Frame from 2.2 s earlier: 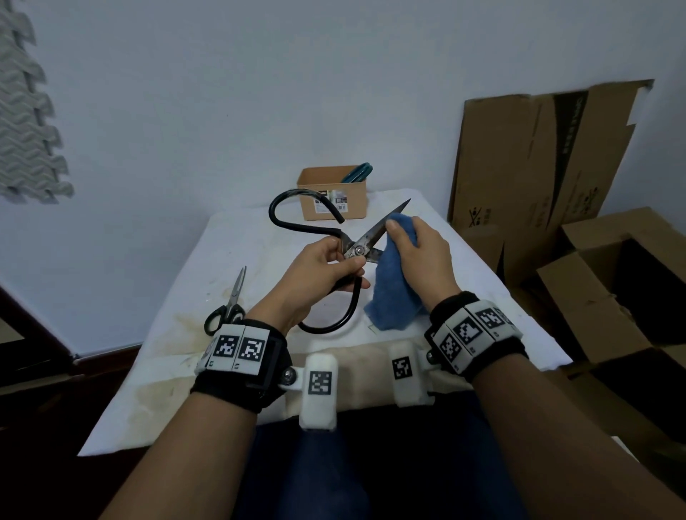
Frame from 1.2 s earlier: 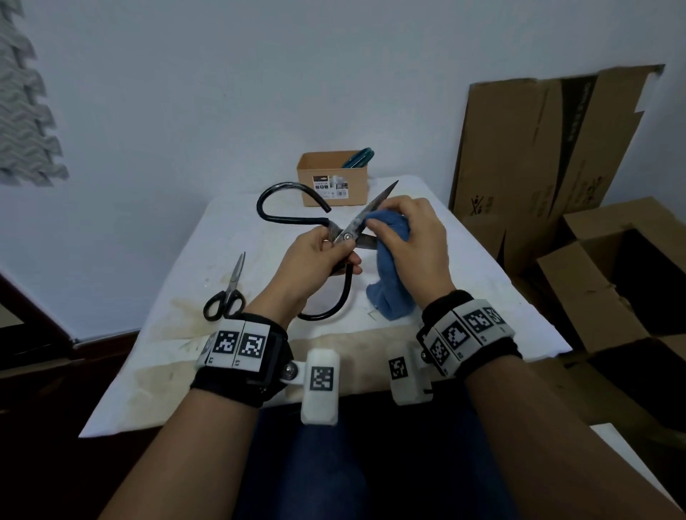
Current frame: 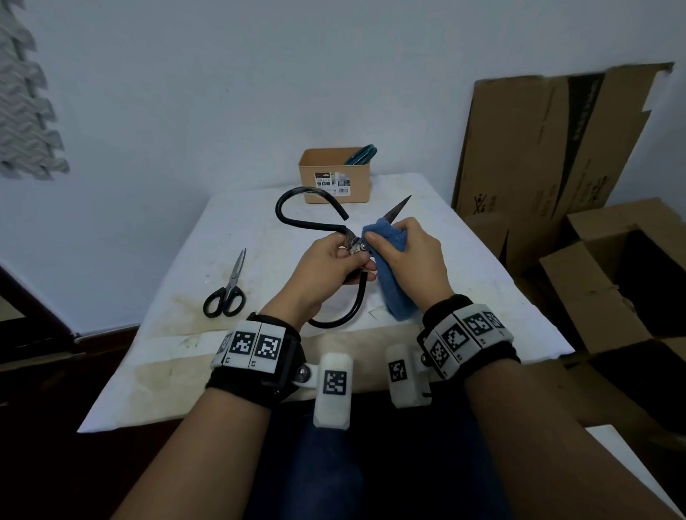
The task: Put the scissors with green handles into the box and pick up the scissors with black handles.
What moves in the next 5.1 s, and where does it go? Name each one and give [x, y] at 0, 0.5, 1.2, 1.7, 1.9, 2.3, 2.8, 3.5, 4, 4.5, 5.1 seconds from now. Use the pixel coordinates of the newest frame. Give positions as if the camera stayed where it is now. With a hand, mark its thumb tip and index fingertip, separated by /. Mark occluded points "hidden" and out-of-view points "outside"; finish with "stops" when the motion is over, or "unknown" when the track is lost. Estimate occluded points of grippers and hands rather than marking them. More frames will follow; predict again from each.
blue cloth: [391, 270] [392, 267] [400, 256] [392, 270] [391, 271] [395, 268] [391, 268] [395, 269] [407, 265] [399, 266] [401, 264]
left hand: [363, 254]/[364, 252] [368, 249]/[368, 248] [358, 252]/[360, 253] [360, 244]/[361, 252] [361, 245]/[360, 251] [361, 245]/[357, 254] [358, 239]/[358, 248] [371, 246]/[363, 251] [357, 240]/[353, 246] [363, 241]/[360, 247] [369, 238]/[366, 246]
right hand: [369, 233]/[388, 238] [376, 218]/[390, 238] [424, 199]/[421, 211] [369, 230]/[386, 235] [377, 225]/[394, 239] [399, 215]/[405, 231] [382, 211]/[394, 225] [396, 204]/[395, 223] [418, 209]/[414, 207] [404, 214]/[410, 200] [403, 223]/[387, 214]

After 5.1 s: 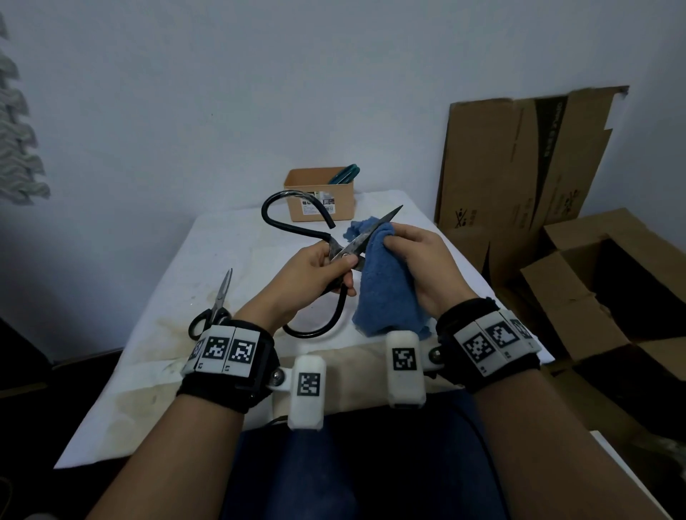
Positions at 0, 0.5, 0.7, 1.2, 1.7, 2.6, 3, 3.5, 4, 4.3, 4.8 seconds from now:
large shears with black loop handles: [337, 250] [346, 256] [347, 257] [346, 257] [328, 238] [340, 236] [355, 240] [361, 252] [350, 250] [345, 253] [342, 247]
blue cloth: [385, 281] [384, 288] [384, 289] [392, 282] [433, 248] [393, 280] [396, 283] [401, 280] [429, 273] [418, 265] [398, 284]
left hand: [352, 256]/[350, 264] [362, 268]/[355, 272] [364, 268]/[354, 272] [364, 268]/[352, 275] [340, 241]/[335, 248] [351, 243]/[347, 250] [367, 252]/[367, 252] [377, 262]/[365, 267] [365, 260]/[352, 272] [355, 265]/[341, 274] [354, 260]/[341, 269]
right hand: [385, 241]/[369, 233] [388, 240]/[378, 242] [390, 240]/[383, 241] [412, 233]/[405, 234] [479, 187]/[485, 170] [378, 247]/[373, 230] [379, 245]/[376, 240] [396, 243]/[391, 241] [444, 230]/[443, 228] [417, 210]/[418, 195] [377, 239]/[373, 247]

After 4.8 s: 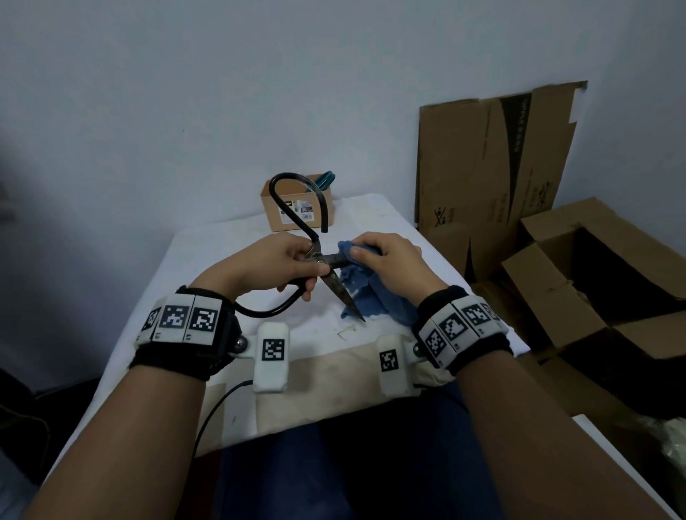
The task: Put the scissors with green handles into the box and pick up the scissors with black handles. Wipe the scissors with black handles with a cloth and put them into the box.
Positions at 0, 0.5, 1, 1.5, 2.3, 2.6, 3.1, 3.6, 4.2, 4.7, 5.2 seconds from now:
large shears with black loop handles: [316, 255] [286, 232] [298, 214] [331, 198] [330, 196] [320, 191] [333, 166] [312, 171] [321, 175] stops
left hand: [328, 266]/[316, 276] [300, 235]/[295, 246] [295, 215]/[306, 213] [313, 204]/[325, 209] [319, 233]/[323, 232] [319, 227]/[328, 224] [280, 197]/[282, 194] [275, 200]/[286, 192] [271, 202]/[283, 190] [228, 268]/[232, 264] [213, 324]/[202, 332]
right hand: [350, 244]/[346, 253] [399, 241]/[386, 250] [353, 211]/[344, 224] [374, 199]/[364, 211] [364, 192]/[357, 197] [357, 192]/[350, 194] [354, 148]/[348, 155] [317, 143]/[316, 164] [338, 157]/[342, 170] [333, 211]/[330, 217] [353, 241]/[350, 246]

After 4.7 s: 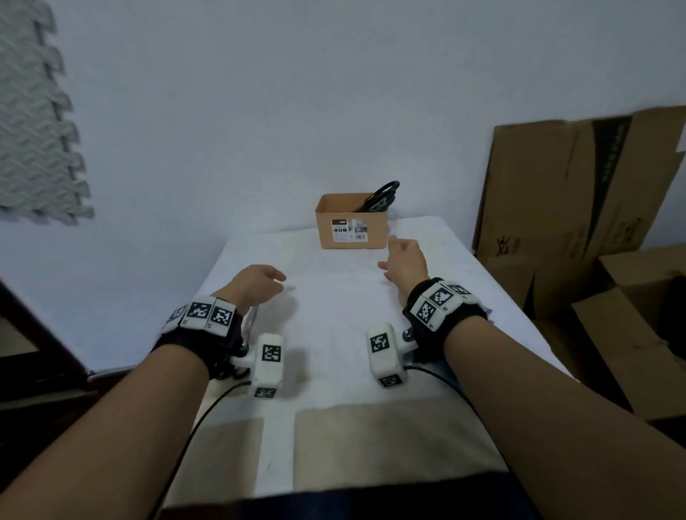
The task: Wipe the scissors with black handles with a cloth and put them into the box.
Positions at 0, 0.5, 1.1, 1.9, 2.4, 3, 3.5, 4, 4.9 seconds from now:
small black-handled scissors: [250, 322] [253, 338] [349, 299] [379, 315] [328, 298] [326, 302] [343, 298] [371, 318] [376, 337]
blue cloth: [448, 372] [448, 372] [448, 372] [448, 372] [448, 372] [453, 354] [448, 345] [465, 367] [453, 376]
left hand: [277, 287]/[281, 282] [256, 347]/[244, 353] [346, 305]/[353, 297] [372, 324]/[379, 321] [326, 302]/[332, 303] [323, 302]/[329, 307] [340, 294]/[342, 307] [369, 319]/[373, 328] [376, 343]/[363, 347]
right hand: [393, 239]/[389, 245] [415, 277]/[409, 280] [408, 290]/[397, 293] [422, 314]/[411, 319] [438, 293]/[426, 289] [427, 285]/[432, 291] [439, 260]/[429, 258] [374, 308]/[388, 311] [376, 314]/[393, 334]

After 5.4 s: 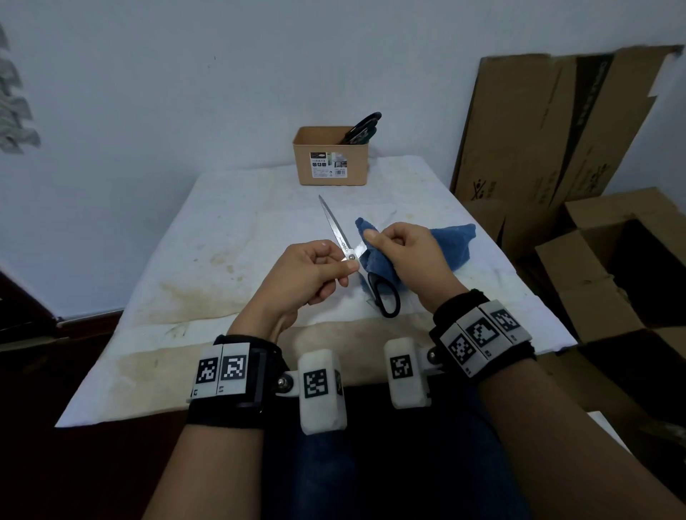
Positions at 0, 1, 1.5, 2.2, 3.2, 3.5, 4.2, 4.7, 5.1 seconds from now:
small black-handled scissors: [353, 257] [338, 258] [348, 255] [351, 254] [352, 259] stops
blue cloth: [429, 251] [397, 262] [396, 255] [405, 257] [400, 259] [397, 257] [402, 261] stops
left hand: [355, 264]/[343, 266] [342, 255]/[336, 268] [351, 254]/[350, 264] [354, 253]/[351, 267] [359, 258]/[343, 276] [356, 259]/[340, 279] [358, 254]/[344, 274] [357, 256]/[341, 275] [358, 262]/[341, 282]
right hand: [365, 228]/[374, 250] [397, 246]/[391, 233] [384, 227]/[389, 226] [364, 234]/[368, 239] [371, 227]/[376, 244] [394, 215]/[392, 231] [365, 229]/[375, 237] [375, 220]/[379, 236] [395, 214]/[396, 230]

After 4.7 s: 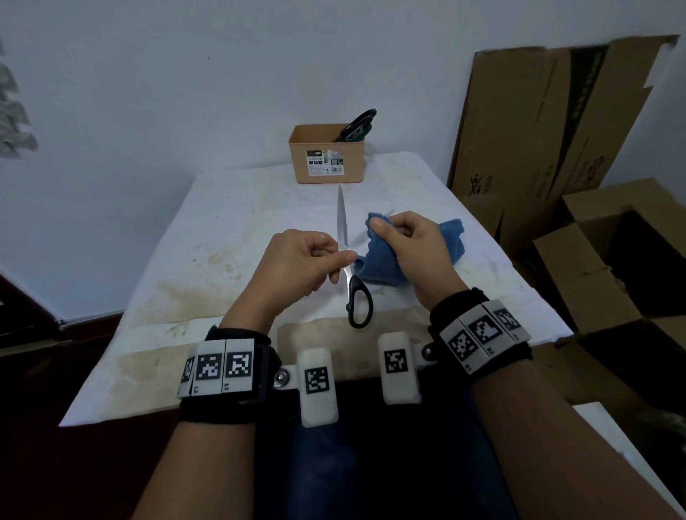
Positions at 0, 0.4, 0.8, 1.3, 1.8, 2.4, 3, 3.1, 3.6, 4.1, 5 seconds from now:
small black-handled scissors: [345, 254] [347, 258] [338, 247] [337, 248] [352, 249] [354, 252] [347, 253] [343, 247] [343, 249] [332, 240] [350, 212]
blue cloth: [394, 253] [395, 253] [399, 252] [385, 244] [391, 249] [395, 250] [402, 252] [402, 251] [392, 250] [400, 269] [389, 268]
left hand: [353, 251]/[337, 271] [354, 258]/[338, 277] [346, 248]/[324, 273] [344, 245]/[330, 269] [360, 247]/[342, 269] [363, 251]/[344, 272] [355, 253]/[332, 278] [351, 247]/[327, 272] [351, 249]/[331, 271] [342, 236]/[329, 261] [324, 214]/[334, 214]
right hand: [370, 216]/[375, 232] [390, 209]/[392, 225] [420, 212]/[411, 218] [392, 222]/[392, 215] [384, 223]/[382, 224] [387, 218]/[386, 234] [416, 212]/[411, 222] [422, 214]/[414, 223] [401, 213]/[396, 221] [354, 255]/[351, 261] [381, 235]/[378, 234]

